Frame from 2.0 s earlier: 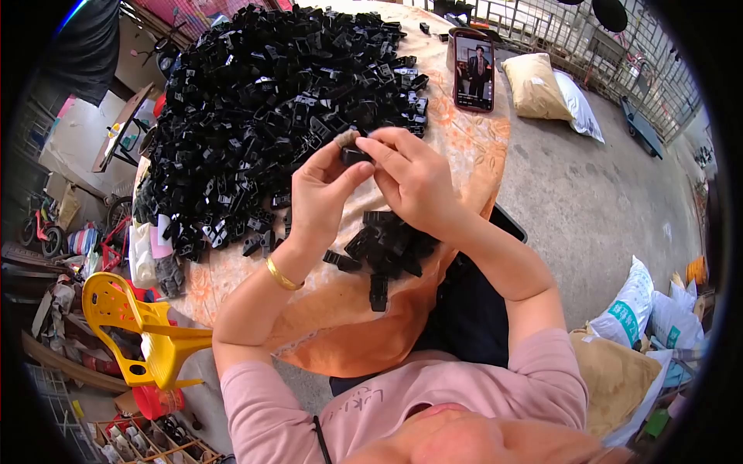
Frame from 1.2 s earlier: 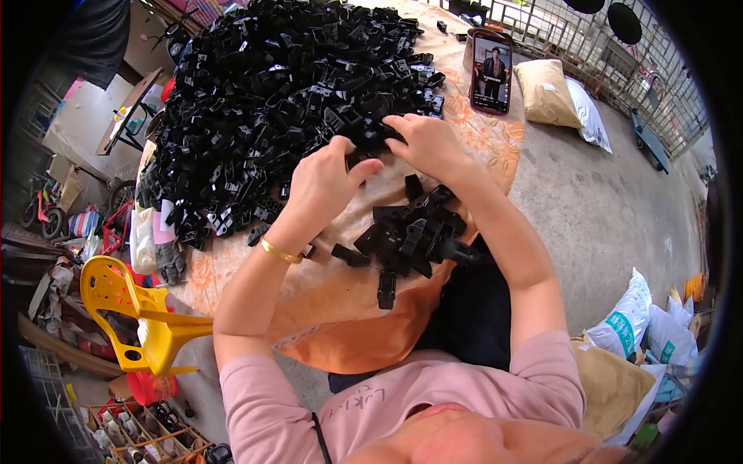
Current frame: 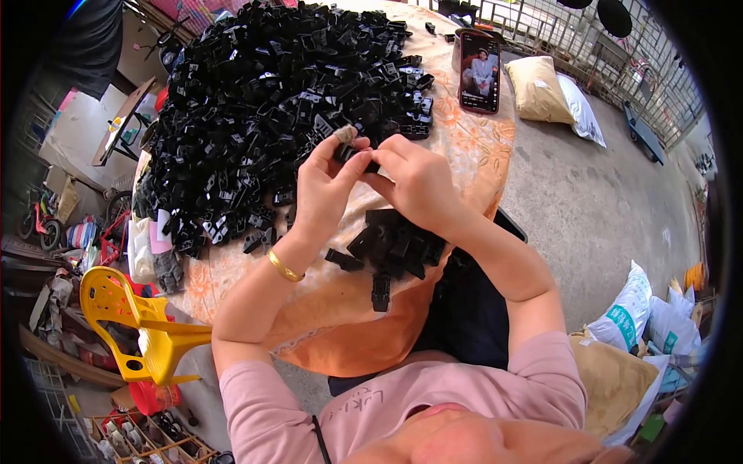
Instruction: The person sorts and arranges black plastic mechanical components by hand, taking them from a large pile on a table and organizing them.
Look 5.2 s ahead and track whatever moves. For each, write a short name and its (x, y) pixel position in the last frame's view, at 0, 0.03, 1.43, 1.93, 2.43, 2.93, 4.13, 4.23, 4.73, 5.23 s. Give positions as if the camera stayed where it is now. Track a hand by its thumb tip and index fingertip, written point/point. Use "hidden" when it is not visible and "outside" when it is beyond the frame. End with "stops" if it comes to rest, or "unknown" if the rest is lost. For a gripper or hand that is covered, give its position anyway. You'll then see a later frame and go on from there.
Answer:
black plastic clip: hidden hidden (367, 136) (361, 144) (381, 182) hidden hidden hidden hidden hidden
black plastic clip: hidden hidden hidden hidden hidden (385, 156) (377, 158) (369, 156) (374, 142) (358, 157)
left hand: (361, 153)/(356, 131) (359, 153)/(354, 131) (345, 141)/(350, 118) (357, 149)/(355, 126) (387, 193)/(391, 164) (335, 138)/(347, 116) (356, 146)/(361, 139) (347, 136)/(360, 132) (375, 162)/(372, 144) (365, 150)/(367, 136)
right hand: (366, 178)/(370, 155) (364, 178)/(369, 155) (389, 139)/(380, 120) (374, 162)/(375, 139) (398, 130)/(397, 115) (384, 166)/(385, 148) (382, 171)/(376, 137) (384, 166)/(379, 136) (388, 159)/(385, 132) (383, 156)/(388, 115)

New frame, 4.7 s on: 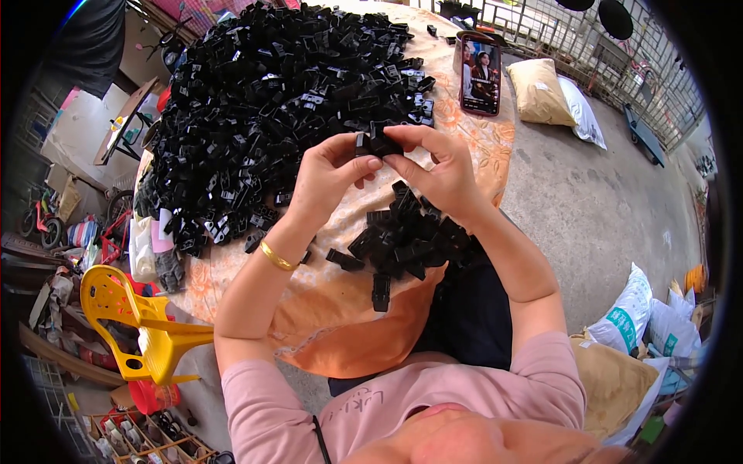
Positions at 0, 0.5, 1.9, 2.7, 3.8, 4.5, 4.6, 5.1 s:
black plastic clip: (377, 143) (361, 157) hidden hidden hidden hidden hidden hidden
black plastic clip: hidden hidden hidden hidden (406, 149) (376, 146) (374, 147) (365, 150)
left hand: (378, 162)/(375, 145) (368, 150)/(371, 136) (370, 155)/(367, 132) (375, 148)/(372, 132) (319, 136)/(315, 115) (375, 162)/(373, 145) (373, 165)/(371, 147) (375, 145)/(375, 139)
right hand: (391, 159)/(389, 132) (386, 156)/(391, 115) (400, 137)/(395, 120) (377, 166)/(375, 131) (405, 158)/(401, 144) (386, 160)/(391, 120) (386, 163)/(389, 120) (375, 169)/(373, 128)

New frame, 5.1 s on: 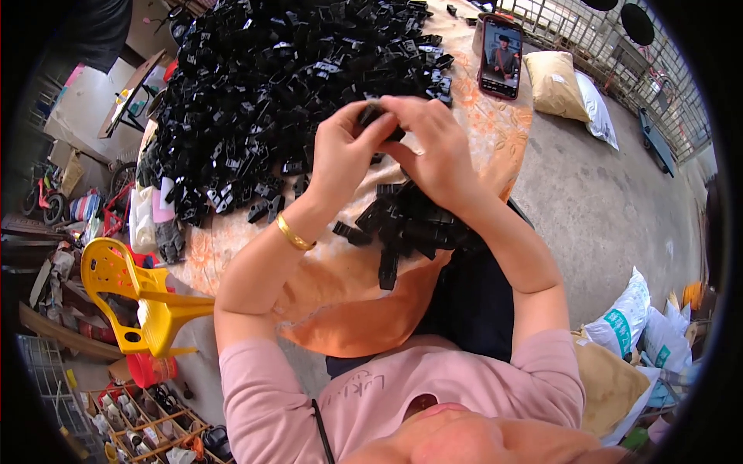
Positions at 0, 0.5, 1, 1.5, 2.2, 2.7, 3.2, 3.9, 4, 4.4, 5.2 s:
small heap of black plastic clips: (410, 224) (416, 219) (455, 235) hidden hidden hidden hidden hidden hidden hidden hidden
black plastic clip: hidden hidden hidden hidden hidden (368, 155) (354, 143) (331, 131) (335, 137) (353, 150) (360, 168)
black plastic clip part: hidden hidden hidden hidden hidden hidden hidden (406, 162) (406, 162) (389, 150) hidden
left hand: (389, 117)/(389, 111) (370, 200)/(370, 157) (463, 292)/(469, 223) (333, 246)/(308, 191) (381, 174)/(374, 143) (369, 163)/(364, 135) (354, 136)/(352, 119) (333, 131)/(336, 109) (333, 134)/(339, 113) (336, 135)/(357, 131) (374, 185)/(382, 156)
right hand: (388, 142)/(389, 99) (431, 136)/(408, 142) (472, 205)/(466, 208) (430, 192)/(428, 179) (415, 157)/(408, 139) (383, 179)/(383, 157) (374, 165)/(378, 156) (418, 132)/(412, 110) (416, 142)/(407, 119) (401, 160)/(396, 143) (382, 154)/(370, 130)

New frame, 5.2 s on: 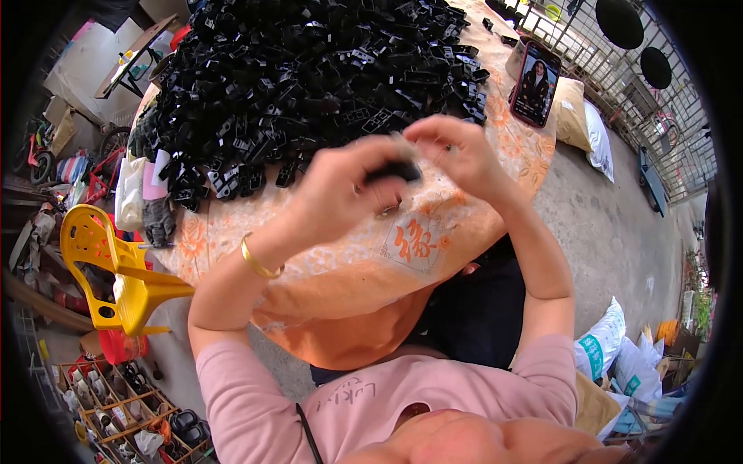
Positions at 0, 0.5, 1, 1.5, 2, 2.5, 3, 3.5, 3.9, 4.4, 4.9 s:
black plastic clip: (392, 173) (422, 252) stops
black plastic clip: hidden (410, 168) (402, 141) (391, 149) (389, 151) (380, 148) (426, 233) stops
black plastic clip: hidden hidden hidden hidden hidden hidden (450, 130) (396, 161) (388, 131) (383, 142) (385, 147)
left hand: (405, 193)/(418, 165) (381, 190)/(381, 166) (381, 153)/(389, 140) (377, 155)/(379, 132) (383, 163)/(377, 130) (374, 153)/(369, 118) (404, 192)/(399, 161) (390, 163)/(394, 150) (381, 152)/(361, 119) (385, 159)/(354, 104) (383, 157)/(362, 109)
right hand: (412, 161)/(403, 133) (421, 179)/(409, 157) (421, 142)/(404, 129) (404, 150)/(394, 146) (405, 154)/(402, 147) (390, 161)/(381, 127) (464, 130)/(449, 112) (426, 155)/(398, 136) (400, 149)/(398, 115) (403, 157)/(398, 127) (395, 168)/(397, 130)

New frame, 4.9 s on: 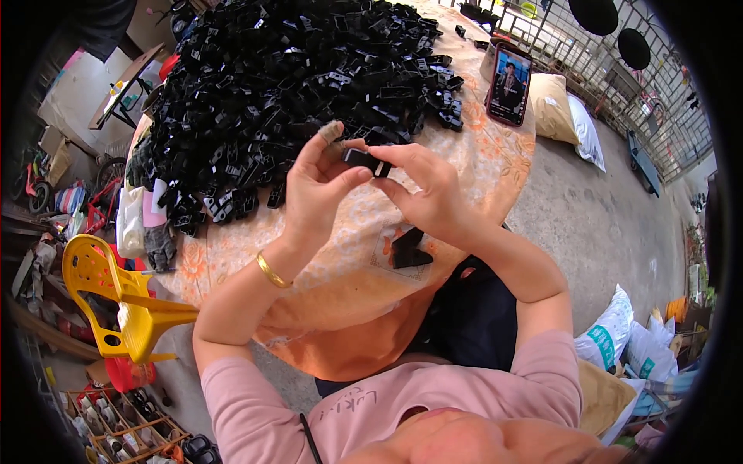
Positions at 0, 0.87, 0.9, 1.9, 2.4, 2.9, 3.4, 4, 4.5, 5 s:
black plastic clip: (367, 162) (406, 226) stops
black plastic clip: hidden (421, 121) (421, 121) (377, 168) (363, 151) (364, 155) (403, 219) (394, 219) stops
black plastic clip: hidden hidden hidden hidden hidden hidden hidden (317, 117) (320, 129) (331, 146)
left hand: (366, 171)/(343, 128) (393, 217)/(397, 181) (389, 203)/(389, 168) (377, 188)/(374, 167) (357, 168)/(354, 141) (366, 167)/(353, 128) (398, 238)/(403, 197) (313, 139)/(313, 130) (319, 145)/(308, 122) (342, 172)/(336, 133)
right hand: (378, 181)/(376, 145) (430, 129)/(420, 109) (428, 130)/(420, 111) (396, 148)/(383, 138) (383, 167)/(376, 134) (373, 174)/(370, 143) (385, 134)/(376, 105) (334, 114)/(330, 99) (328, 151)/(317, 120) (354, 128)/(346, 80)

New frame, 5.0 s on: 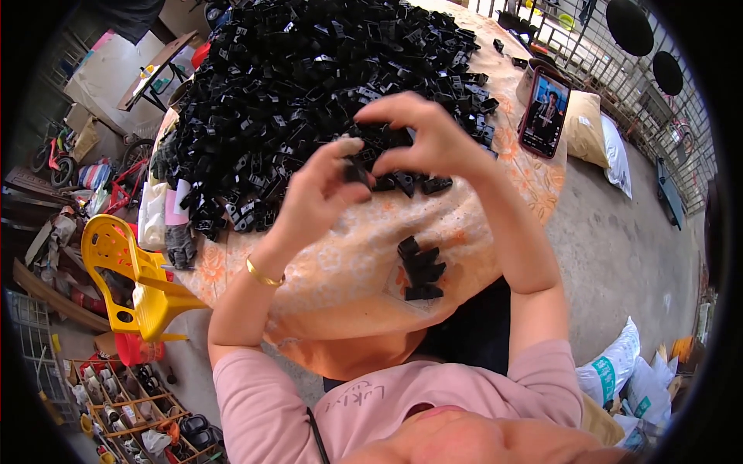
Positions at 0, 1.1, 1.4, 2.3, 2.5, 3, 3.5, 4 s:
black plastic clip: (355, 171) (401, 238) stops
black plastic clip: hidden (358, 131) (351, 136) (380, 209) (369, 271) stops
black plastic clip: hidden hidden hidden hidden hidden (358, 133) (358, 154) (382, 215)
left hand: (366, 194)/(363, 153) (337, 146)/(343, 131) (346, 151)/(346, 131) (382, 232)/(389, 192) (405, 234)/(398, 209) (358, 156)/(352, 139) (350, 156)/(343, 131) (391, 234)/(391, 190)
right hand: (382, 150)/(376, 100) (363, 144)/(363, 115) (365, 152)/(363, 120) (405, 124)/(393, 92) (408, 111)/(403, 89) (373, 140)/(368, 116) (362, 168)/(359, 142) (422, 112)/(419, 82)

